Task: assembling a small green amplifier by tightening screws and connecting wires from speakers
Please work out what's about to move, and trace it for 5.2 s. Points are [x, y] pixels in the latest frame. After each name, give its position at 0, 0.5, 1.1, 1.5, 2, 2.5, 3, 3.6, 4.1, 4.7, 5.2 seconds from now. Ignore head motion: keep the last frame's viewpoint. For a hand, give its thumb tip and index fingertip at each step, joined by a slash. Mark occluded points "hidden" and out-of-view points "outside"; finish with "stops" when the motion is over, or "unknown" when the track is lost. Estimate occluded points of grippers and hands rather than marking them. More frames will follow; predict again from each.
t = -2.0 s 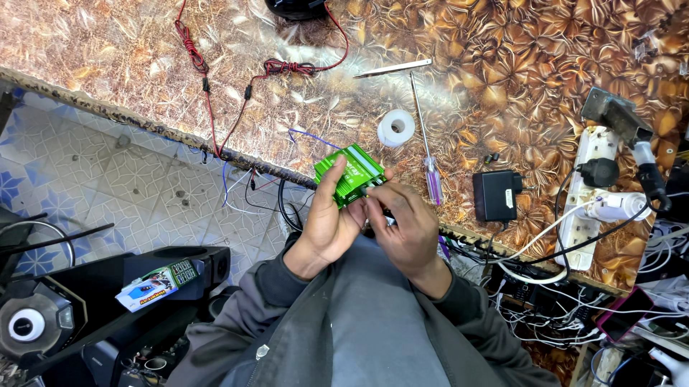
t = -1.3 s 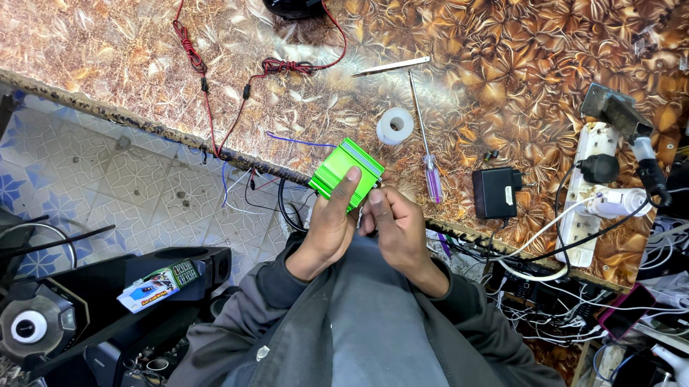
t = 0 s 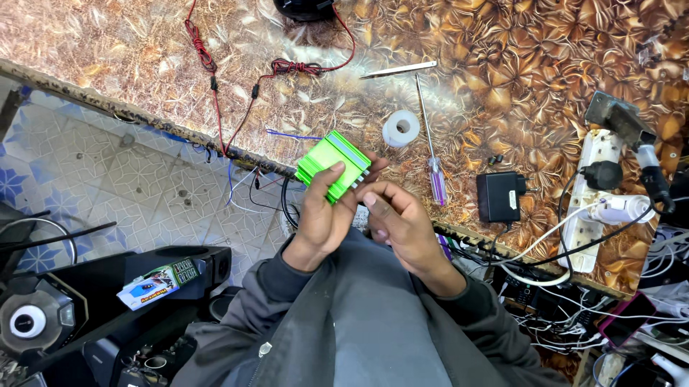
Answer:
small green amplifier: [333, 167] [347, 170] [347, 170] [352, 174] [352, 175] [351, 172] [350, 172] [353, 174] [331, 163] [341, 163] [342, 164]
black knob with yellow cap: hidden hidden hidden hidden hidden hidden hidden hidden [399, 198] [379, 194] [372, 194]
left hand: [340, 167]/[360, 151] [354, 164]/[378, 155] [342, 156]/[374, 155] [346, 155]/[377, 157] [348, 159]/[376, 160] [351, 158]/[379, 159] [351, 159]/[377, 157] [371, 189]/[375, 154] [341, 166]/[356, 140] [338, 161]/[370, 142] [342, 164]/[371, 144]
right hand: [369, 198]/[359, 195] [366, 190]/[372, 187] [371, 191]/[379, 180] [378, 186]/[378, 186] [377, 189]/[377, 184] [375, 187]/[378, 180] [378, 190]/[380, 182] [388, 185]/[385, 187] [395, 208]/[386, 192] [376, 204]/[377, 182] [370, 199]/[372, 180]

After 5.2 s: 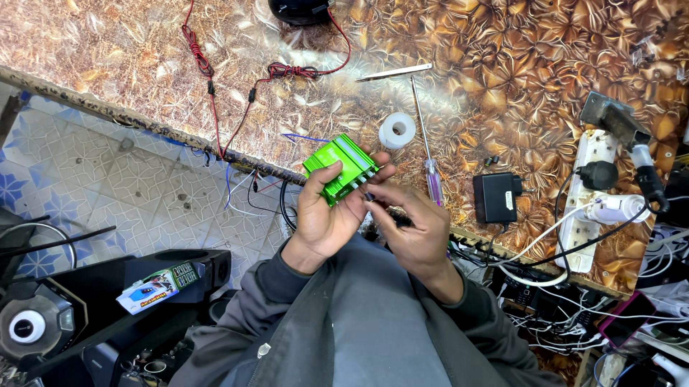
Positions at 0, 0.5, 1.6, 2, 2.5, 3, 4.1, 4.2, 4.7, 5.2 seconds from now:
black knob with yellow cap: [369, 197] [370, 195] [359, 189] [362, 190] [346, 189] [344, 190] [359, 193] stops
black knob with yellow cap: [488, 161] [488, 161] [488, 161] [488, 161] [488, 161] hidden [399, 183] [398, 183] [398, 182] [374, 194]
left hand: [340, 168]/[369, 147] [337, 165]/[367, 146] [350, 171]/[372, 158] [352, 171]/[370, 156] [332, 173]/[355, 158] [330, 173]/[356, 157] [342, 170]/[374, 156] stops
right hand: [368, 202]/[370, 183] [371, 200]/[373, 179] [362, 186]/[360, 183] [364, 193]/[364, 184] [496, 167]/[504, 154] [481, 165]/[488, 161] [400, 190]/[400, 175] [401, 190]/[401, 176] [402, 192]/[403, 176] [377, 200]/[378, 191]

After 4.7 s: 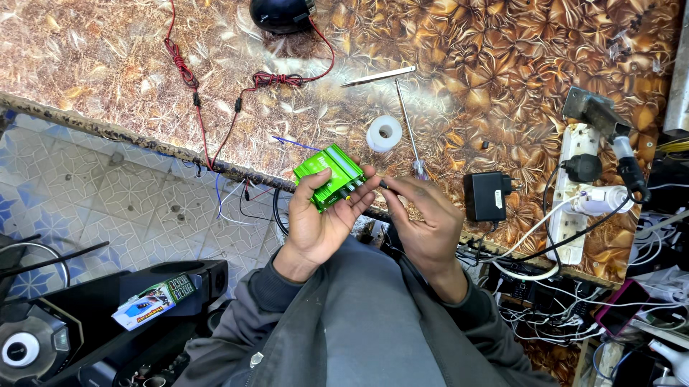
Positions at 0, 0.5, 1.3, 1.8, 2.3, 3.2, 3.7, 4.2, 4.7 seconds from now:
small green amplifier: [329, 176] [334, 177] [334, 178] [336, 176] [334, 185] [322, 188] [329, 188] [336, 190] [338, 191]
black knob with yellow cap: [347, 195] [350, 194] [353, 198] [353, 198] [354, 208] [333, 205] [343, 206] [348, 209] [351, 209]
black knob with yellow cap: [383, 184] [360, 197] [358, 194] [361, 193] [362, 203] [340, 200] [350, 202] [356, 204] [358, 204]
black knob with red cap: [484, 145] [484, 145] [484, 145] [484, 145] [484, 145] [484, 145] [479, 151] [369, 203] [367, 202]
left hand: [329, 173]/[359, 158] [333, 175]/[361, 160] [344, 178]/[362, 164] [349, 177]/[357, 164] [304, 159]/[353, 137] [308, 166]/[333, 146] [313, 166]/[338, 148] [314, 161]/[348, 150] [317, 163]/[349, 153]
right hand: [388, 193]/[388, 178] [364, 202]/[363, 194] [360, 197]/[357, 191] [360, 197]/[360, 191] [360, 203]/[361, 200] [441, 169]/[442, 159] [478, 148]/[481, 145] [376, 212]/[373, 196] [375, 205]/[371, 195]

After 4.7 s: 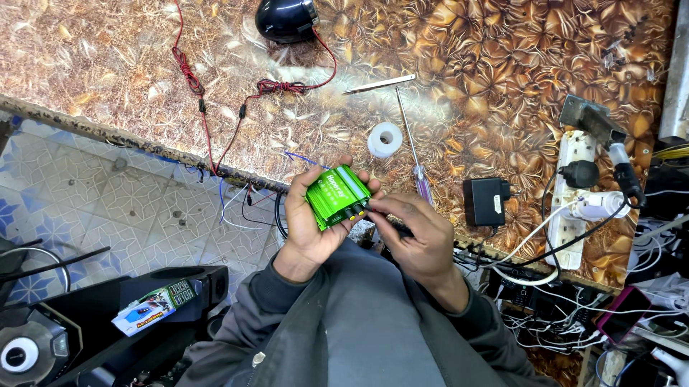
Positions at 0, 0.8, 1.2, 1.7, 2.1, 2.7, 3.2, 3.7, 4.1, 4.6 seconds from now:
black knob with yellow cap: [351, 214] [349, 214] [349, 213] [354, 217] [351, 216] [352, 234] hidden hidden hidden hidden
black knob with yellow cap: [358, 210] [357, 210] [358, 209] [362, 211] [358, 211] [359, 228] hidden hidden hidden hidden
black knob with red cap: [367, 206] [366, 207] [367, 205] [368, 206] [366, 204] [364, 221] [366, 215] [369, 209] [370, 205] [374, 201]
left hand: [318, 169]/[350, 159] [319, 166]/[352, 158] [316, 166]/[348, 158] [319, 174]/[348, 156] [314, 170]/[345, 155] [316, 190]/[344, 163] [320, 195]/[347, 166] [318, 188]/[344, 161] [318, 183]/[343, 156] [322, 189]/[343, 157]
right hand: [374, 210]/[371, 201] [369, 209]/[368, 206] [371, 209]/[367, 203] [375, 209]/[369, 204] [379, 212]/[373, 207] [378, 210]/[368, 228] [384, 207]/[375, 228] [378, 210]/[373, 214] [366, 215]/[364, 224] [367, 215]/[357, 226]

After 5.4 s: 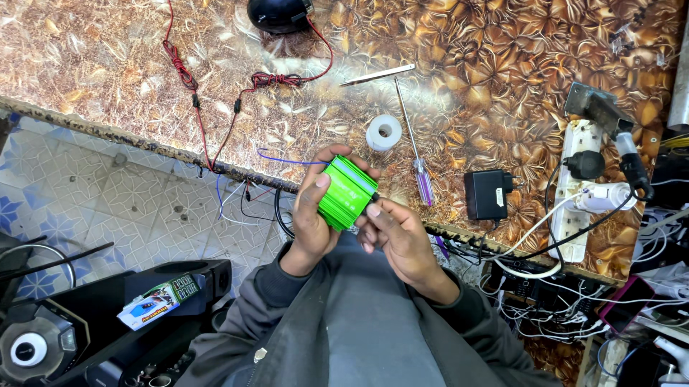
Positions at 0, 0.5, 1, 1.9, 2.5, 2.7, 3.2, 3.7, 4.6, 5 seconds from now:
small green amplifier: [344, 192] [344, 189] [341, 185] [342, 185] [341, 184] [340, 184] [353, 201] [360, 218] [365, 232] [365, 233]
black knob with yellow cap: hidden hidden [357, 205] [352, 197] [346, 195] [344, 196] hidden hidden hidden hidden
left hand: [324, 177]/[346, 150] [325, 166]/[352, 146] [317, 160]/[353, 145] [309, 154]/[357, 154] [307, 156]/[359, 159] [308, 156]/[361, 158] [361, 205]/[371, 158] [386, 232]/[381, 197] [386, 241]/[391, 217] [387, 243]/[391, 218]
right hand: [372, 208]/[363, 220] [367, 207]/[362, 215] [365, 211]/[361, 212] [373, 208]/[357, 209] [367, 210]/[354, 215] [366, 212]/[353, 216] [379, 219]/[369, 194] [381, 225]/[373, 187] [372, 233]/[367, 189] [371, 232]/[368, 190]

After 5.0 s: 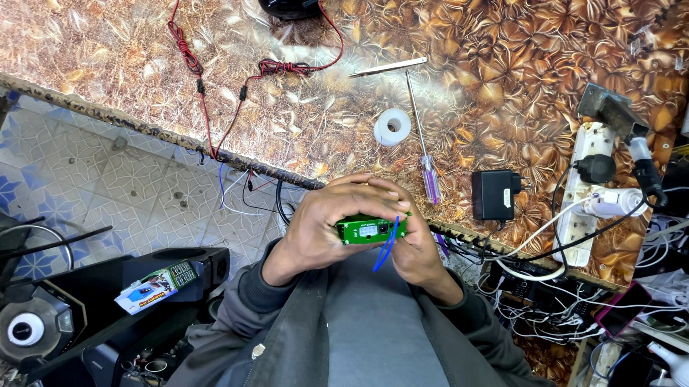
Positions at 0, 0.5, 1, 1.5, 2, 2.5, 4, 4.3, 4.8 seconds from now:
small green amplifier: [371, 228] [409, 225] [408, 238] [408, 236] [346, 168] [340, 164] [303, 191] [315, 175] [324, 164]
black knob with yellow cap: hidden hidden hidden hidden [357, 194] [347, 180] [297, 167] [307, 153] [327, 140]
black knob with yellow cap: hidden hidden hidden hidden [369, 194] [359, 183] [288, 168] [300, 156] [319, 139]
black knob with red cap: hidden hidden hidden hidden [380, 196] [370, 187] [281, 170] [294, 158] [312, 139]
left hand: [394, 239]/[400, 214] [406, 267]/[410, 181] [415, 272]/[420, 196] [412, 268]/[418, 192] [305, 162]/[349, 140] [296, 152]/[343, 138] [295, 185]/[303, 175] [312, 182]/[285, 157] [264, 176]/[244, 151]
right hand: [377, 227]/[375, 184] [424, 213]/[389, 192] [421, 207]/[383, 176] [420, 207]/[384, 183] [420, 209]/[382, 182] [408, 212]/[376, 183] [357, 255]/[357, 190] [350, 245]/[340, 210] [367, 235]/[357, 225]

